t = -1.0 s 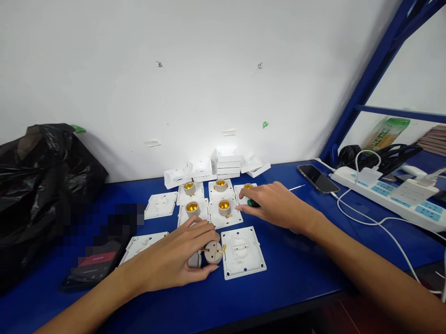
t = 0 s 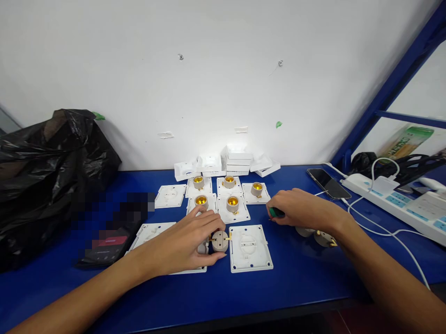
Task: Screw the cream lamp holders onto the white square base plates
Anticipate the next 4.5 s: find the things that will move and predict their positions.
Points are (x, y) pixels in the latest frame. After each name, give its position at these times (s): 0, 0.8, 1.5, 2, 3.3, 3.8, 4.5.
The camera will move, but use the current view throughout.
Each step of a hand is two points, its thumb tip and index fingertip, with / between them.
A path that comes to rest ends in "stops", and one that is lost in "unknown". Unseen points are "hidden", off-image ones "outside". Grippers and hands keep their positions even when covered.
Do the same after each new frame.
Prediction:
green and black screwdriver: (275, 212) (282, 214) (275, 217) (251, 245) (297, 196) (282, 201) (277, 204)
cream lamp holder with brass socket: (220, 241) (221, 242) (221, 240) (221, 240) (231, 235) (235, 234) (248, 242)
left hand: (222, 255)/(222, 240) (227, 258)/(228, 241) (228, 253)/(228, 241) (227, 256)/(226, 238) (228, 247)/(232, 230) (236, 245)/(238, 221) (254, 267)/(259, 237)
right hand: (275, 217)/(278, 222) (281, 218)/(287, 219) (267, 221)/(273, 222) (233, 250)/(242, 254) (277, 179)/(287, 212) (258, 205)/(269, 211) (255, 210)/(264, 213)

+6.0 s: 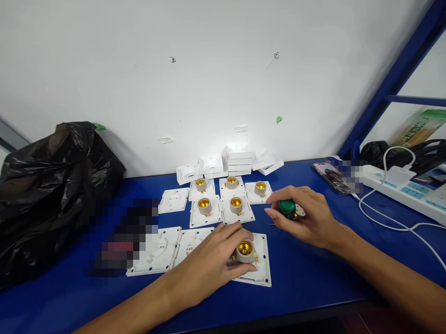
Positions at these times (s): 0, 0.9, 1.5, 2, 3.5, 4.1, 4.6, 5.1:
green and black screwdriver: (286, 209) (286, 209) (282, 204) (282, 204) (293, 207) (289, 198) (302, 192) (297, 203)
small dark screw: hidden hidden hidden hidden hidden (273, 225) (260, 227) (249, 238)
left hand: (255, 270)/(255, 248) (252, 270)/(259, 245) (253, 260)/(259, 235) (254, 262)/(259, 236) (245, 251)/(251, 239) (251, 267)/(255, 242) (251, 249)/(254, 236) (251, 242)/(255, 246)
right hand: (265, 211)/(269, 210) (266, 213)/(271, 210) (263, 211)/(264, 201) (265, 209)/(266, 199) (277, 201)/(284, 196) (273, 193)/(276, 190) (292, 178)/(301, 178) (295, 186)/(304, 186)

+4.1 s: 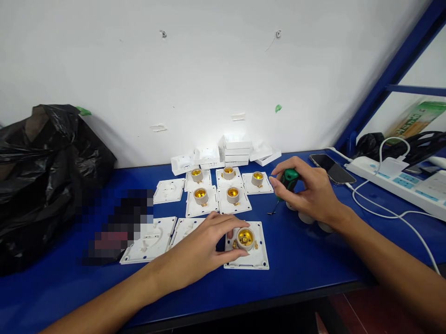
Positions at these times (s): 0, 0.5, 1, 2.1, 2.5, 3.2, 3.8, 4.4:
green and black screwdriver: (286, 186) (300, 180) (295, 191) (297, 203) (298, 206) (297, 204) (286, 179) (278, 200)
small dark screw: (270, 213) (257, 215) (245, 226) (244, 234) (242, 233) (243, 233) (235, 226) (237, 236)
left hand: (246, 255)/(251, 231) (247, 237)/(250, 225) (247, 230)/(251, 234) (244, 236)/(247, 240) (242, 235)/(245, 240) (250, 256)/(257, 227) (248, 258)/(246, 235) (248, 256)/(247, 233)
right hand: (270, 182)/(273, 179) (291, 165)/(300, 166) (293, 174)/(303, 173) (289, 195)/(303, 186) (291, 204)/(304, 190) (288, 195)/(302, 187) (284, 156)/(294, 158) (271, 184)/(279, 183)

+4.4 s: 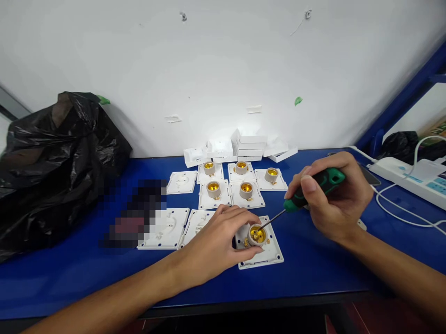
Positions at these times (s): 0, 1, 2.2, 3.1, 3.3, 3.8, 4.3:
green and black screwdriver: (303, 197) (283, 200) (271, 202) (266, 202) (272, 204) stops
right hand: (296, 179)/(305, 178) (266, 214)/(272, 178) (261, 225)/(271, 175) (262, 224)/(266, 179) (263, 225)/(273, 182) (265, 222)/(271, 179) (268, 223)/(270, 185)

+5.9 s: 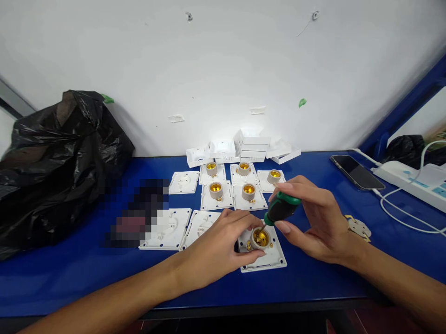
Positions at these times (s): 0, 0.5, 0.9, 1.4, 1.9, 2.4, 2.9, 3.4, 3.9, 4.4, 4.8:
left hand: (263, 253)/(262, 235) (264, 254)/(265, 233) (263, 253)/(268, 229) (264, 253)/(267, 231) (263, 253)/(265, 231) (265, 254)/(264, 232) (264, 254)/(264, 233) (261, 234)/(250, 235) (252, 209)/(242, 232) (262, 252)/(266, 235) (263, 253)/(264, 233)
right hand: (276, 225)/(283, 188) (277, 222)/(282, 188) (276, 219)/(283, 184) (276, 222)/(280, 182) (274, 220)/(282, 182) (276, 224)/(283, 186) (275, 223)/(283, 185) (275, 218)/(281, 182) (276, 219)/(285, 182) (275, 222)/(293, 184) (273, 227)/(283, 190)

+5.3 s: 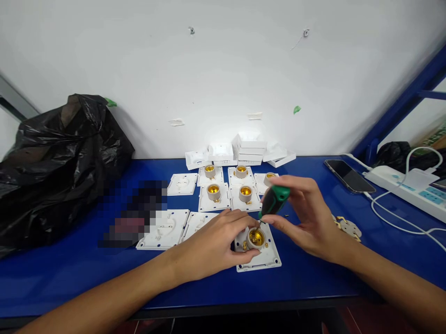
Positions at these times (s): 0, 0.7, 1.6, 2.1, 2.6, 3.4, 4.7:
right hand: (267, 220)/(275, 178) (268, 223)/(274, 183) (267, 224)/(273, 187) (267, 224)/(277, 185) (268, 225)/(275, 189) (269, 222)/(273, 187) (270, 222)/(270, 182)

